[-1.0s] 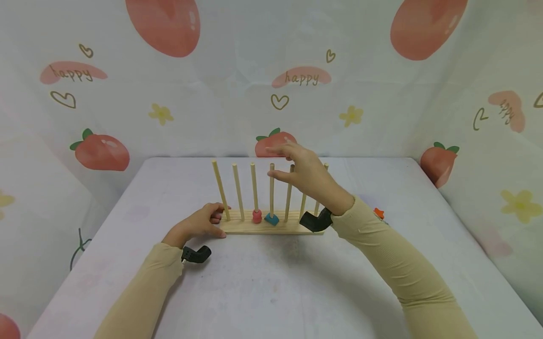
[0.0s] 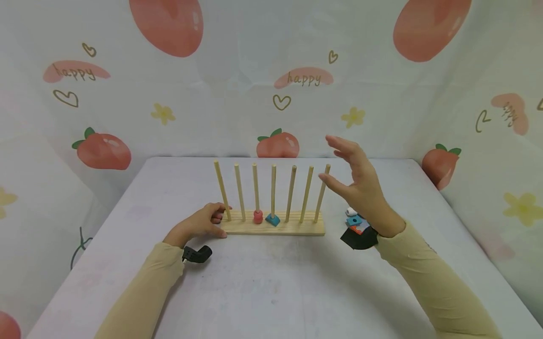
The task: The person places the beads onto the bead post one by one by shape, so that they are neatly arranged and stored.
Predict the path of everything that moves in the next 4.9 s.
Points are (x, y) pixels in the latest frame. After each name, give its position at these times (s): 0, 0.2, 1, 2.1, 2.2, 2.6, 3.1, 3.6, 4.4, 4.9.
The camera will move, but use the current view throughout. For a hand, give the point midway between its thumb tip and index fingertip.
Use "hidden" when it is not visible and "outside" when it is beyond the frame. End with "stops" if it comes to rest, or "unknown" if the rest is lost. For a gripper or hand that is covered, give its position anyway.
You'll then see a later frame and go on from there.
blue semicircular bead: (354, 221) (354, 221) (354, 221) (352, 222) (352, 222) (352, 222) (354, 213) (352, 206) (348, 203) (347, 197)
right hand: (324, 160) (341, 165) (359, 203) (351, 224) (351, 224) (350, 224) (352, 215) (350, 208) (345, 205) (344, 198)

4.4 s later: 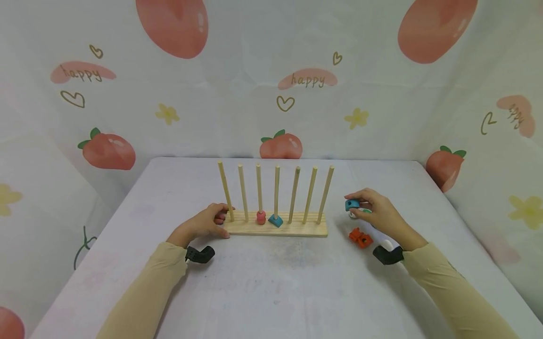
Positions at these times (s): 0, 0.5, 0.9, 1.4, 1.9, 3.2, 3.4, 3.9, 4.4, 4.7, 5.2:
blue semicircular bead: (352, 204) (351, 199) (353, 185) (348, 175) (335, 163) (286, 152) (283, 155) (279, 162) (278, 164) (277, 165) (275, 217)
right hand: (348, 207) (347, 200) (352, 188) (348, 178) (335, 165) (284, 154) (281, 157) (276, 164) stops

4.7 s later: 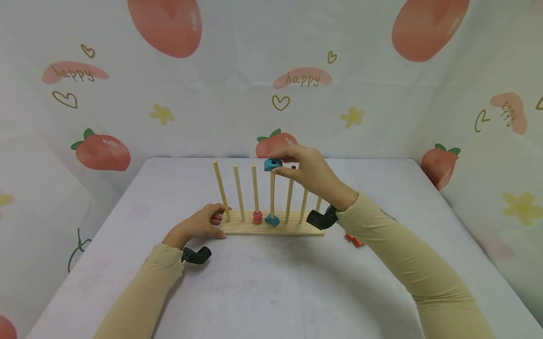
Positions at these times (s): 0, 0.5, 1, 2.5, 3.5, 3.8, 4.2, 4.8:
blue semicircular bead: (272, 165) (271, 217) stops
right hand: (269, 167) (268, 165) (267, 164) (360, 184) (366, 210) (368, 213) (370, 216) (370, 221)

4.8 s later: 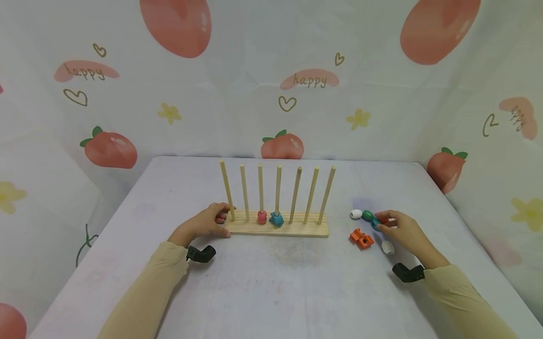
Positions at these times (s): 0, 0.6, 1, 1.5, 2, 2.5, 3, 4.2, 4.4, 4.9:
blue semicircular bead: (376, 223) (373, 224) (372, 227) (371, 227) (373, 221) (371, 222) (365, 222) (353, 207) (350, 204) (341, 192)
right hand: (375, 223) (373, 226) (371, 229) (369, 229) (369, 223) (366, 223) (359, 223) (344, 209) (344, 206) (337, 195)

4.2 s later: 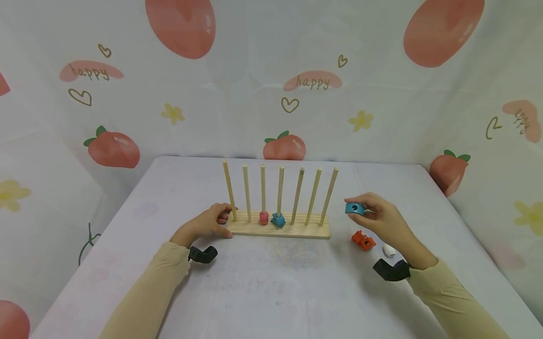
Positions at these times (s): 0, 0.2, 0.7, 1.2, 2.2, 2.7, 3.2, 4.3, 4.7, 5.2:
blue semicircular bead: (355, 208) (352, 205) (343, 194) (329, 174) (294, 159) (283, 161) (282, 164) (278, 215) stops
right hand: (346, 211) (346, 207) (339, 196) (326, 177) (291, 160) (279, 162) (278, 165) (276, 167) (277, 166) (296, 161)

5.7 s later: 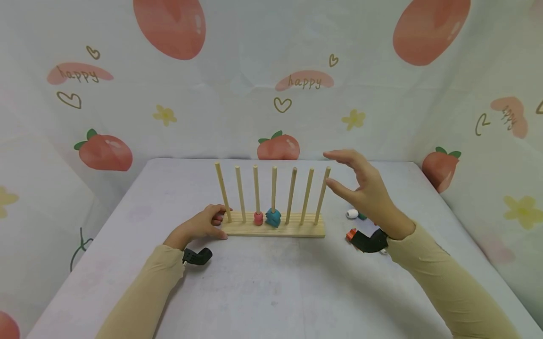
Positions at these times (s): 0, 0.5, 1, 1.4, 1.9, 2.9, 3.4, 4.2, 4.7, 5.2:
white barrel bead: (383, 250) (383, 250) (383, 250) (383, 250) (383, 250) (383, 245) (381, 233) (359, 206) (342, 190) (326, 167)
right hand: (326, 170) (343, 190) (345, 214) (348, 225) (359, 228) (376, 246) (375, 236) (354, 207) (340, 192) (322, 170)

